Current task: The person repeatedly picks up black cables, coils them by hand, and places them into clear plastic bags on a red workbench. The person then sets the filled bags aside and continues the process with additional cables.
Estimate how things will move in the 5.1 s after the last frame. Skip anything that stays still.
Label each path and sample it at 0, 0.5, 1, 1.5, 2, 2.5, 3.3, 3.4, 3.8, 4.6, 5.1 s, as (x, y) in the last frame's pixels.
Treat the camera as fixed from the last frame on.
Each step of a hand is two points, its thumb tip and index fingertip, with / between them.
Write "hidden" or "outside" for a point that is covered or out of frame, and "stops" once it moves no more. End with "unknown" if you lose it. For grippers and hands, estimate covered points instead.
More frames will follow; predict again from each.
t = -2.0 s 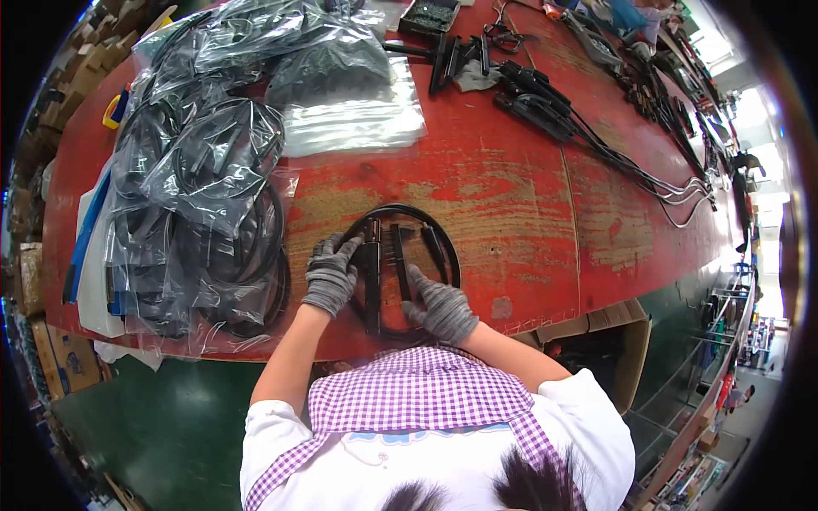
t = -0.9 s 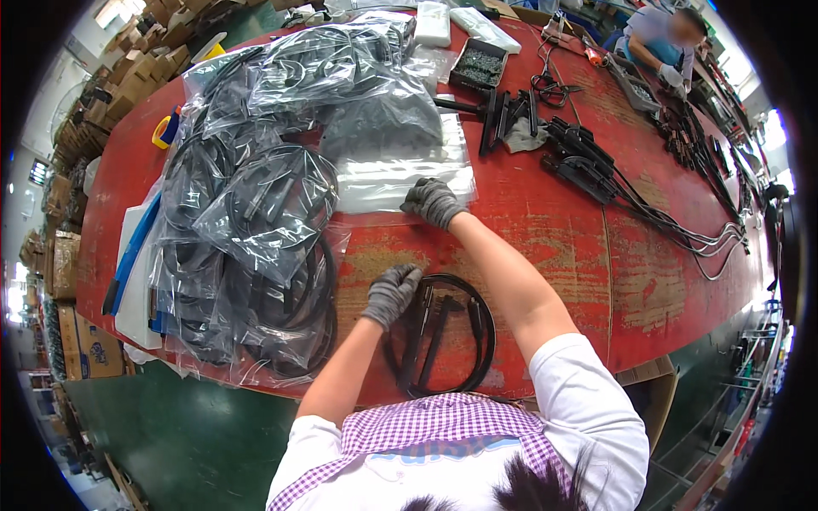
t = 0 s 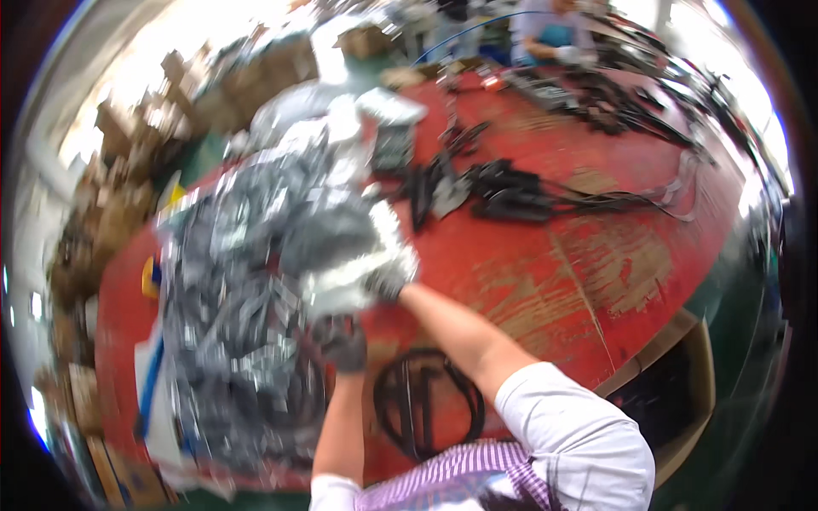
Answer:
black cable with electrode holder: (428, 402) (428, 402) (428, 402) (428, 402) (428, 402) (417, 421) (199, 287) (171, 295) (188, 265) stops
black cable with electrode holder: hidden hidden hidden hidden hidden hidden hidden hidden hidden (487, 210) (493, 294)
black hammer-shaped wire brush: (427, 402) (427, 402) (427, 402) (427, 402) (427, 402) (413, 419) hidden hidden hidden hidden hidden
clear plastic bag: (355, 266) (323, 290) (320, 286) (332, 290) (407, 352) (410, 409) (196, 279) (168, 285) (188, 265) stops
left hand: (336, 327)/(319, 323) (305, 332)/(306, 330) (294, 335)/(301, 325) (304, 350)/(304, 325) (373, 421)/(372, 402) (372, 463)/(372, 452) (123, 331)/(124, 325) (119, 336)/(117, 333) (204, 376)/(199, 371) (402, 403)/(405, 396) (403, 359)/(404, 347)
right hand: (345, 299)/(349, 298) (325, 306)/(332, 308) (324, 307)/(325, 304) (369, 287)/(369, 280) (455, 412)/(443, 406) (467, 443)/(447, 442) (228, 258)/(219, 255) (224, 329)/(214, 325) outside (430, 267)/(435, 254) (454, 328)/(456, 323)

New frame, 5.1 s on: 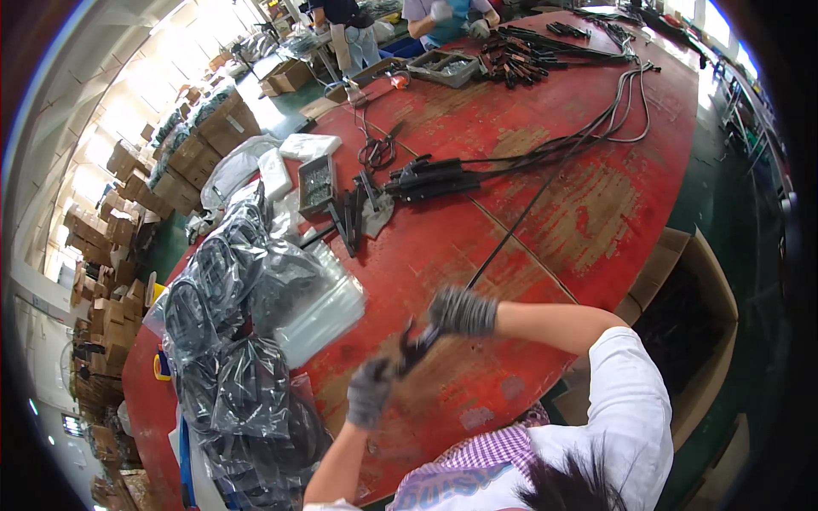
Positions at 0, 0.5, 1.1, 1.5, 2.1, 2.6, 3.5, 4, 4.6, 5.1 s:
black cable with electrode holder: (467, 287) (398, 357) (380, 420) (275, 410) (364, 417) (378, 374) (413, 394) (408, 414) stops
black hammer-shaped wire brush: hidden hidden hidden hidden (353, 216) (353, 216) (353, 216) (353, 216) (363, 210) (425, 401)
left hand: (391, 367)/(390, 355) (314, 413)/(320, 424) (340, 439)/(340, 424) (212, 428)/(227, 440) (334, 374)/(347, 401) (380, 395)/(378, 396) (389, 390)/(357, 374) (398, 413)/(364, 401) stops
right hand: (439, 327)/(441, 320) (432, 335)/(436, 326) (392, 388)/(398, 374) (462, 324)/(474, 309) (378, 363)/(403, 340) (417, 323)/(397, 357) (439, 364)/(426, 347) (422, 375)/(414, 359) (359, 226)/(364, 231) (447, 436)/(458, 428)

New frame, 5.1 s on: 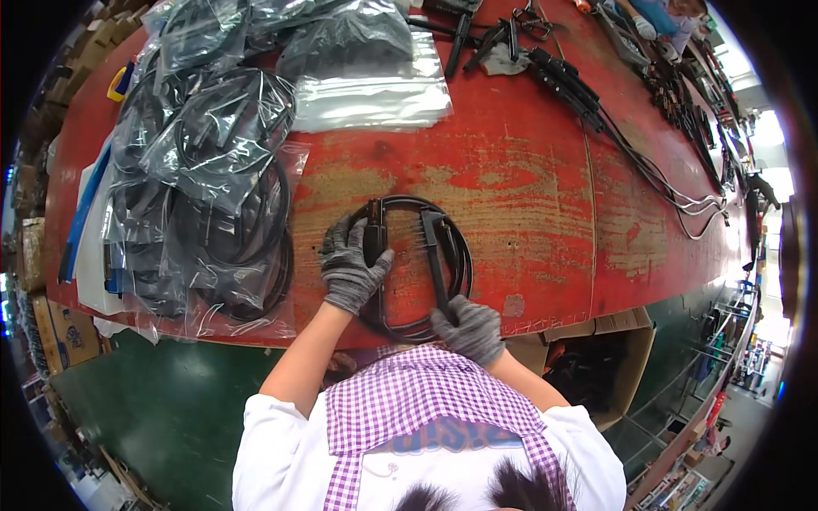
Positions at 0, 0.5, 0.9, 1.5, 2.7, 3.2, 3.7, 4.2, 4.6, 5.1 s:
black hammer-shaped wire brush: (436, 262) (413, 269) stops
clear plastic bag: hidden hidden (371, 91) (363, 94) (365, 92) (382, 92) (383, 101) (387, 116) (385, 118) (401, 142)
left hand: (387, 254)/(362, 219) (396, 268)/(375, 226) (381, 231)/(362, 203) (369, 186)/(370, 182) (373, 151)/(370, 156) (385, 120)/(380, 108) (351, 154)/(345, 152) (385, 165)/(387, 155) (337, 162)/(342, 154) (331, 181)/(334, 168)
right hand: (435, 316)/(449, 314) (437, 241)/(445, 213) (444, 197)/(448, 183) (377, 114)/(383, 109) (378, 91)/(390, 94) (392, 106)/(405, 109) (399, 128)/(411, 127) (395, 149)/(406, 144) (383, 157)/(382, 141) (459, 175)/(454, 169)

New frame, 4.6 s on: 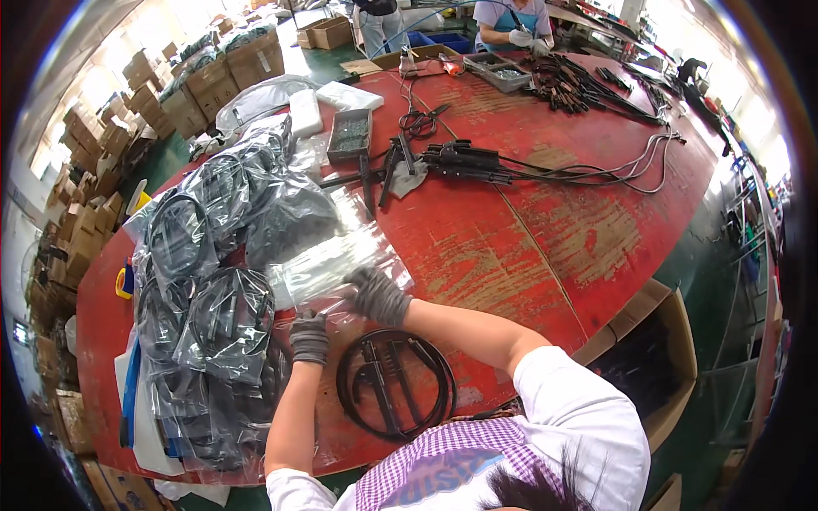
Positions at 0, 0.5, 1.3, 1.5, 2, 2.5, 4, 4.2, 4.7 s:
black cable with electrode holder: (395, 385) (395, 385) (395, 385) (400, 389) (389, 375) (368, 412) (179, 238) stops
black cable with electrode holder: hidden hidden hidden hidden hidden hidden (488, 173) (490, 176) (501, 276)
clear plastic bag: (343, 275) (365, 286) (390, 313) (392, 316) (385, 349) (393, 398) (179, 241) stops
left hand: (321, 323)/(323, 315) (324, 338)/(322, 327) (351, 379)/(350, 375) (352, 378)/(352, 372) (369, 430)/(367, 431) (292, 477)/(302, 470) (423, 379)/(413, 379) (398, 381)/(389, 384) (394, 321)/(394, 319)
right hand: (349, 309)/(344, 296) (414, 294)/(409, 291) (453, 368)/(443, 358) (447, 375)/(433, 363) (460, 398)/(434, 382) (483, 375)/(467, 362) (468, 235)/(469, 224) (486, 194)/(494, 172) (447, 323)/(447, 320)

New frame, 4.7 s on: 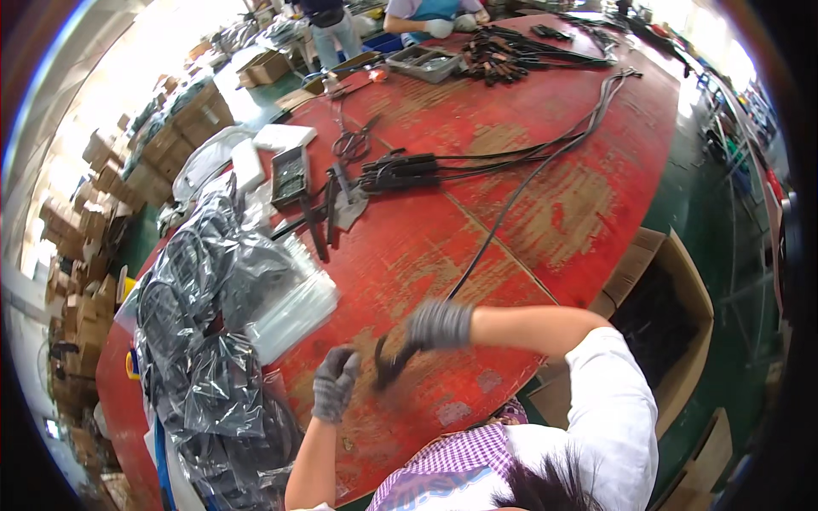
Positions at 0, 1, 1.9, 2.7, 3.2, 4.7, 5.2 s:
black cable with electrode holder: (458, 287) (319, 409) (297, 387) (371, 381) (379, 384) (380, 413) (386, 416)
black hammer-shaped wire brush: (314, 227) (314, 227) (314, 227) (314, 227) (314, 227) (389, 399) (390, 414)
left hand: (360, 357)/(362, 354) (269, 388)/(281, 396) (261, 340)/(279, 361) (425, 414)/(410, 408) (385, 375)/(354, 352) (377, 419)/(345, 403) (381, 421)/(351, 405)
right hand: (418, 344)/(418, 341) (347, 409)/(346, 394) (293, 343)/(306, 315) (397, 342)/(390, 318) (396, 347)/(379, 334) (407, 420)/(417, 407) (356, 363)/(359, 355)

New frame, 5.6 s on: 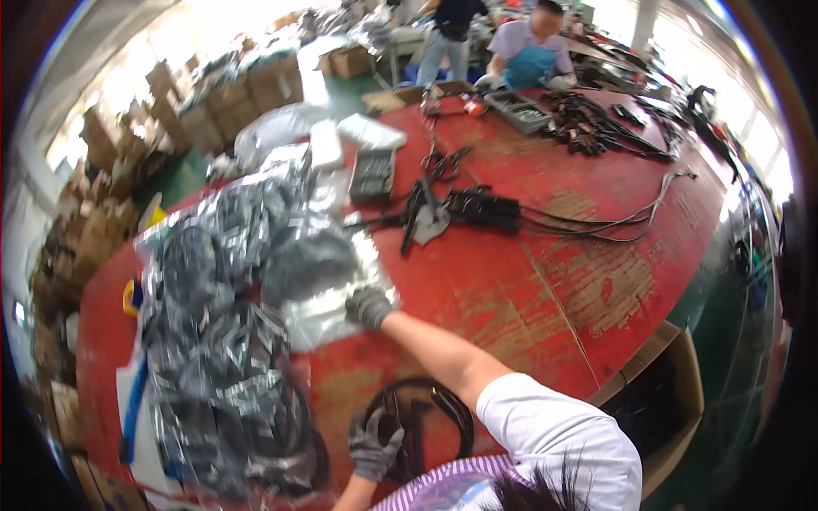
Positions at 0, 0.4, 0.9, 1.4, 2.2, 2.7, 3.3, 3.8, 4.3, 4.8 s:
black cable with electrode holder: (418, 428) (417, 427) (417, 427) (417, 427) (417, 427) (417, 427) (415, 438) (378, 477) (193, 392) (145, 338)
clear plastic bag: (335, 304) (340, 299) (335, 291) (330, 301) (339, 304) (339, 306) (424, 391) (379, 481) (184, 387) (144, 341)
left hand: (396, 432)/(374, 409) (341, 331)/(335, 316) (319, 331)/(317, 321) (306, 330)/(300, 329) (299, 326)/(295, 322) (307, 327)/(302, 316) (364, 444)/(367, 423) outside/(347, 510) (123, 368)/(126, 361) outside
right hand: (349, 318)/(352, 308) (351, 324)/(352, 314) (337, 310)/(345, 309) (334, 318)/(339, 309) (326, 320)/(318, 310) (397, 289)/(392, 282) (474, 453)/(455, 442) (467, 446)/(439, 440) (228, 300)/(214, 285) (376, 436)/(368, 429)

